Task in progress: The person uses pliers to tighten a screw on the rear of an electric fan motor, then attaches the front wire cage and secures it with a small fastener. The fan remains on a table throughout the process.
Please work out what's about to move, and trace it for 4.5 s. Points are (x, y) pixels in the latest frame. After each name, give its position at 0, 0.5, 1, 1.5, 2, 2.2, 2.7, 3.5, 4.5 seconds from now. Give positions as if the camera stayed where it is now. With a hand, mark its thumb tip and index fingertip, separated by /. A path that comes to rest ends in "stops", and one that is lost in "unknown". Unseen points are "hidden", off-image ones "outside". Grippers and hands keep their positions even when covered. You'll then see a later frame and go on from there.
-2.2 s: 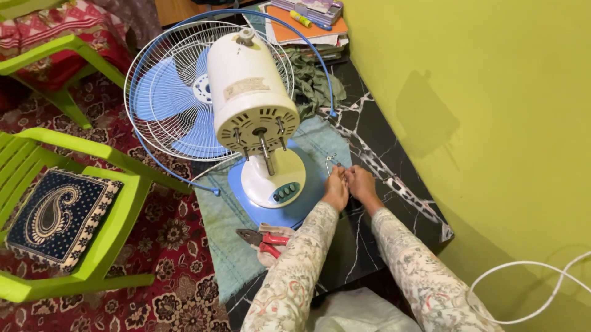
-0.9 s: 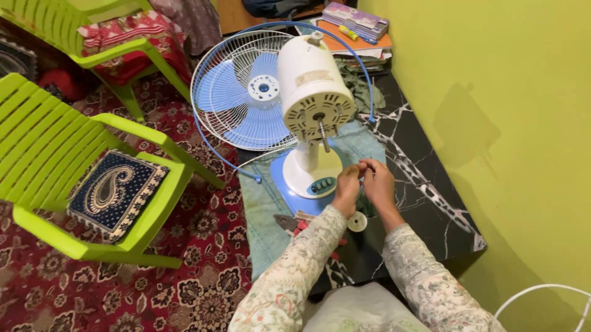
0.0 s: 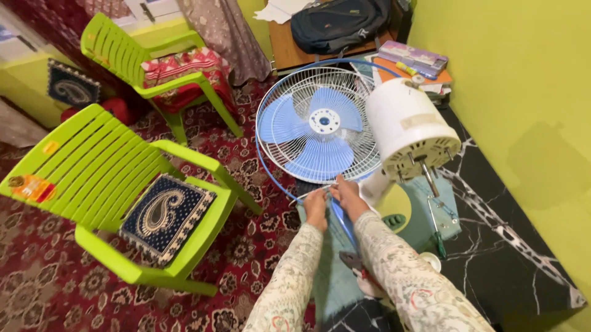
white wire fan cage: (324, 121) (321, 121) (324, 120) (316, 107) (267, 87) (248, 85) (266, 87) (409, 144) (419, 185)
left hand: (324, 180)/(326, 184) (310, 167)/(312, 176) (313, 171)/(310, 175) (312, 170)/(307, 174) (257, 178)/(265, 173) (259, 181)/(254, 174) (268, 205)/(259, 192) (310, 223)/(326, 227) (292, 225)/(317, 215)
right hand: (336, 167)/(332, 177) (339, 167)/(334, 170) (329, 169)/(323, 178) (328, 168)/(325, 171) (315, 170)/(312, 165) (308, 174)/(303, 167) (354, 192)/(359, 173) (551, 203)/(537, 197) (553, 214)/(539, 209)

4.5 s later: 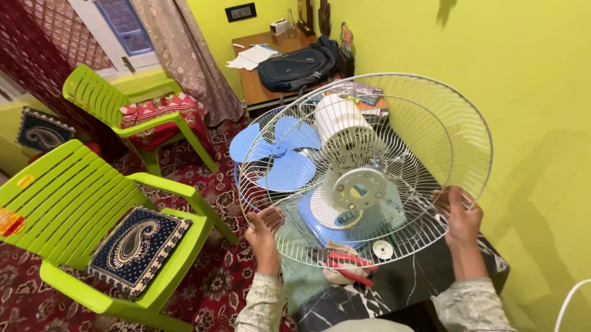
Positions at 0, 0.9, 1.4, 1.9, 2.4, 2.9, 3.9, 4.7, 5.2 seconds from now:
white wire fan cage: (361, 183) (361, 172) (353, 151) stops
left hand: (250, 214)/(274, 210) (248, 194)/(265, 210) (248, 166)/(268, 170) (247, 158)/(270, 166) (249, 152)/(270, 160) (248, 150)/(266, 159) (247, 147)/(265, 159) (244, 149)/(263, 157) (258, 159)/(264, 161)
right hand: (454, 187)/(447, 187) (444, 176)/(441, 179) (429, 162)/(427, 164) (429, 159)/(426, 163) (428, 161)/(424, 165) (422, 166)/(417, 171) (417, 164)/(413, 169) (414, 158)/(410, 165) (411, 158)/(409, 165)

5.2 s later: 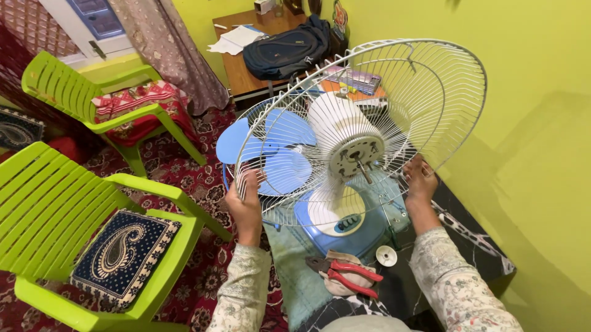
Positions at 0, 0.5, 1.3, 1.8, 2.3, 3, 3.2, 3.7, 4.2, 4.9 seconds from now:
small metal washer: hidden hidden hidden hidden (414, 212) (407, 213) (409, 217) (399, 218) (389, 220) (385, 160)
left hand: (251, 172)/(258, 172) (271, 195)/(275, 192) (311, 214)/(318, 216) (391, 216)/(401, 220) (397, 228)/(405, 228) (391, 234)/(396, 234) (388, 234)/(393, 234) (399, 222)/(397, 219) (383, 222)/(385, 219) (381, 171)/(379, 159)
right hand: (418, 158)/(414, 163) (415, 163)/(449, 159) (354, 178)/(379, 144) (434, 214)/(432, 210) (406, 218)/(407, 214) (401, 219)/(403, 212) (405, 215)/(404, 213) (401, 220)/(397, 218) (395, 227)/(394, 219) (389, 162)/(386, 158)

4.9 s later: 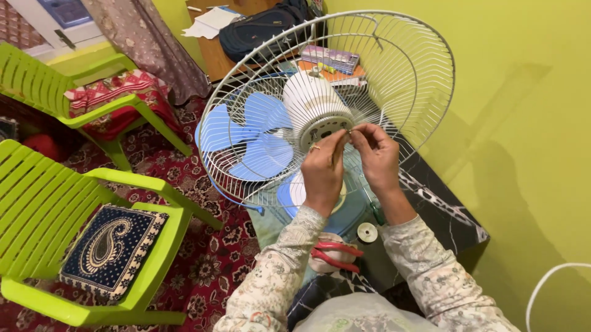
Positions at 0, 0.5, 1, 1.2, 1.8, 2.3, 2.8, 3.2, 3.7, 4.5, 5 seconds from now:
small metal nut: hidden hidden hidden hidden hidden hidden (383, 182) (375, 191) (374, 189) (358, 177) (346, 133)
left hand: (344, 142)/(342, 131) (338, 143)/(337, 130) (339, 143)/(338, 128) (339, 144)/(338, 126) (345, 153)/(343, 132) (398, 181)/(414, 162) (370, 193)/(374, 186) (363, 193)/(369, 186) (372, 192)/(371, 189) (354, 183)/(357, 174) (335, 152)/(337, 133)
right hand: (354, 134)/(352, 131) (347, 131)/(345, 126) (348, 127)/(349, 120) (348, 123)/(350, 119) (363, 132)/(361, 129) (426, 159)/(422, 155) (382, 183)/(383, 180) (372, 191)/(374, 188) (377, 194)/(373, 190) (361, 182)/(364, 172) (348, 137)/(352, 125)

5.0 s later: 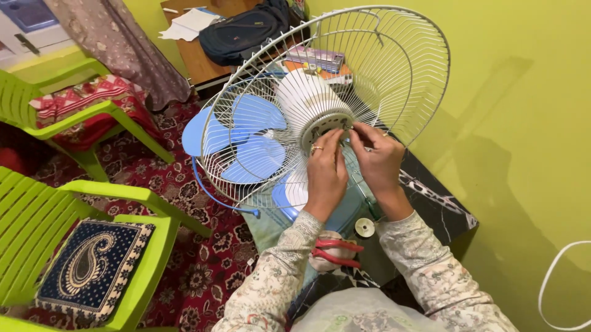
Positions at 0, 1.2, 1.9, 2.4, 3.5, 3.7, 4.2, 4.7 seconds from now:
left hand: (340, 148)/(341, 128) (338, 150)/(339, 138) (337, 150)/(338, 138) (335, 149)/(338, 140) (336, 150)/(337, 140) (337, 152)/(338, 142) (332, 153)/(337, 144) (331, 159)/(332, 142)
right hand: (352, 131)/(355, 120) (345, 128)/(349, 120) (344, 125)/(349, 122) (350, 121)/(344, 134) (341, 127)/(347, 116) (344, 127)/(347, 119) (379, 196)/(370, 196) (307, 219)/(308, 220)

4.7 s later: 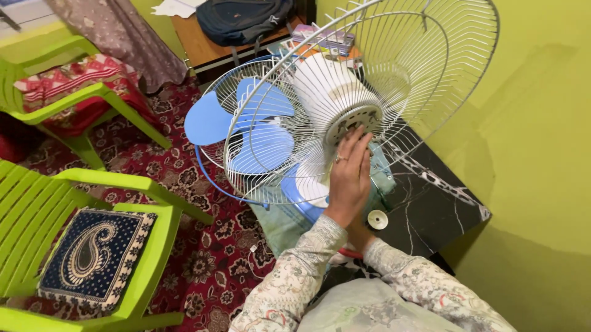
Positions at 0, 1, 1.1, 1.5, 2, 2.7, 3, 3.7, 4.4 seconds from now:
small metal nut: hidden hidden hidden hidden hidden (315, 221) (333, 203) (379, 111) (376, 109)
left hand: (366, 153)/(368, 135) (269, 208)/(271, 196) (268, 204)/(270, 194) (267, 199)/(269, 193) (311, 214)/(307, 207) (298, 183)/(298, 182) (296, 181)/(295, 178) (298, 184)/(298, 180) (309, 185)/(305, 189)
right hand: (325, 212)/(325, 212) (263, 194)/(263, 185) (262, 193)/(262, 185) (268, 196)/(268, 186) (311, 217)/(308, 212) (319, 225)/(318, 221) (336, 207)/(333, 204) (382, 116)/(380, 109) (375, 113)/(382, 107)

